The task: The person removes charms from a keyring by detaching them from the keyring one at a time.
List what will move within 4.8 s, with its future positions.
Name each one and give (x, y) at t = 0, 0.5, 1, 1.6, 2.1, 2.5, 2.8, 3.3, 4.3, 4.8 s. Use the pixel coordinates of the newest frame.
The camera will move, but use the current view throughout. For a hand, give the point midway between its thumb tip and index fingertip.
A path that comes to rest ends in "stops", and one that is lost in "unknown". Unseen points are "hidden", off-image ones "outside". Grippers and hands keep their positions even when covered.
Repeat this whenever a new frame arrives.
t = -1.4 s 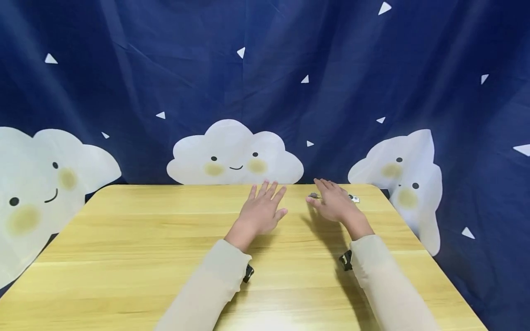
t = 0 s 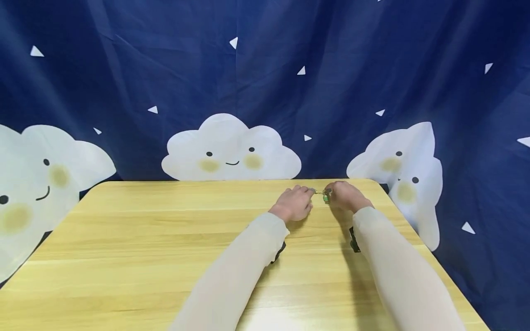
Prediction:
keyring with green and gray charms: (324, 195) (320, 194) (318, 194) (313, 187) (306, 192) (293, 187) (276, 187) (252, 188) (246, 182) (245, 180)
white astronaut charm: hidden hidden hidden (320, 198) (309, 200) (295, 198) (277, 202) (258, 203) stops
left hand: (313, 198) (308, 200) (308, 196) (313, 189) (307, 182) (295, 175) (282, 173) (263, 173) (256, 163) (255, 166)
right hand: (326, 197) (327, 198) (325, 190) (316, 185) (307, 182) (299, 180) (284, 179) (266, 179) (258, 175) (261, 175)

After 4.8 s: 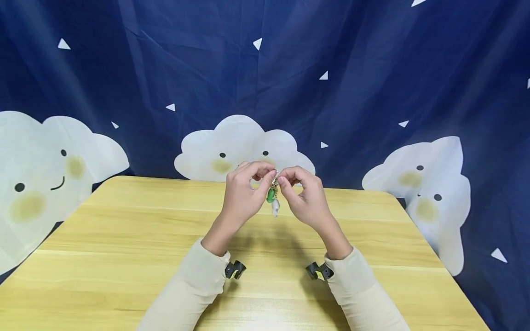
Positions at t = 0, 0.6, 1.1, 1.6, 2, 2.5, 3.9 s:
white astronaut charm: (276, 207) (263, 201) (274, 200) (276, 198) (276, 199) (278, 199) (284, 204)

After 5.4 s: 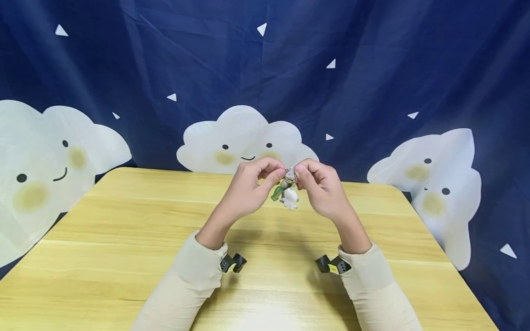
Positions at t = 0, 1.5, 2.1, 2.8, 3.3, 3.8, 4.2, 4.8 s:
left hand: (284, 172) (291, 183) (286, 181) (277, 169) stops
right hand: (296, 175) (298, 174) (298, 175) (288, 181) (286, 176) stops

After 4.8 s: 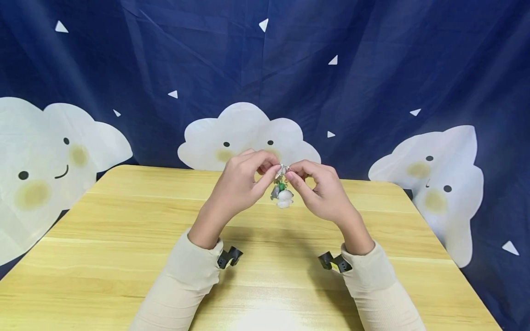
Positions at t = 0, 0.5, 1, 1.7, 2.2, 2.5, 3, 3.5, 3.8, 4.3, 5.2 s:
white astronaut charm: (285, 199) (282, 197) (285, 199) (284, 199) (283, 198) (283, 199) (283, 198) (285, 197) (284, 199) (278, 209) (275, 211)
right hand: (286, 176) (285, 177) (285, 176) (286, 177) (285, 177) (286, 177) (286, 177) (287, 176) (286, 179) (281, 193) (280, 195)

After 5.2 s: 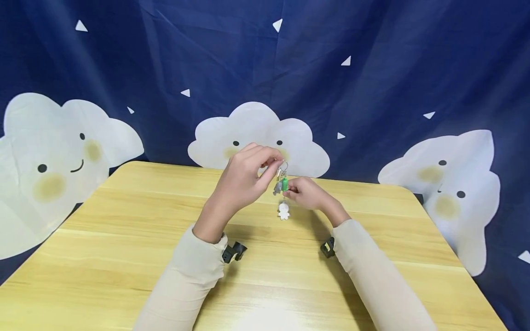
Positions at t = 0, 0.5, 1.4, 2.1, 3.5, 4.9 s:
right hand: (289, 195) (288, 196) (287, 194) (288, 188) (285, 182) (292, 181)

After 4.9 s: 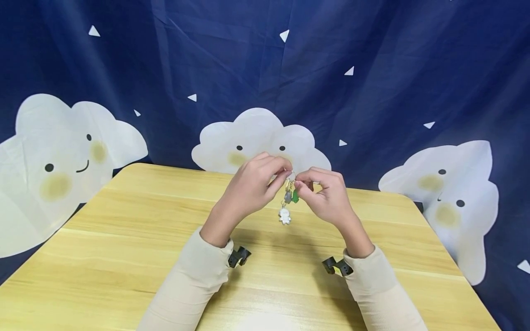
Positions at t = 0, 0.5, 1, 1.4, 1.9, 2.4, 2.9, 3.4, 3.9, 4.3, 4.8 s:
right hand: (296, 184) (298, 185) (297, 188) (297, 189) (301, 187) (304, 186) (305, 182) stops

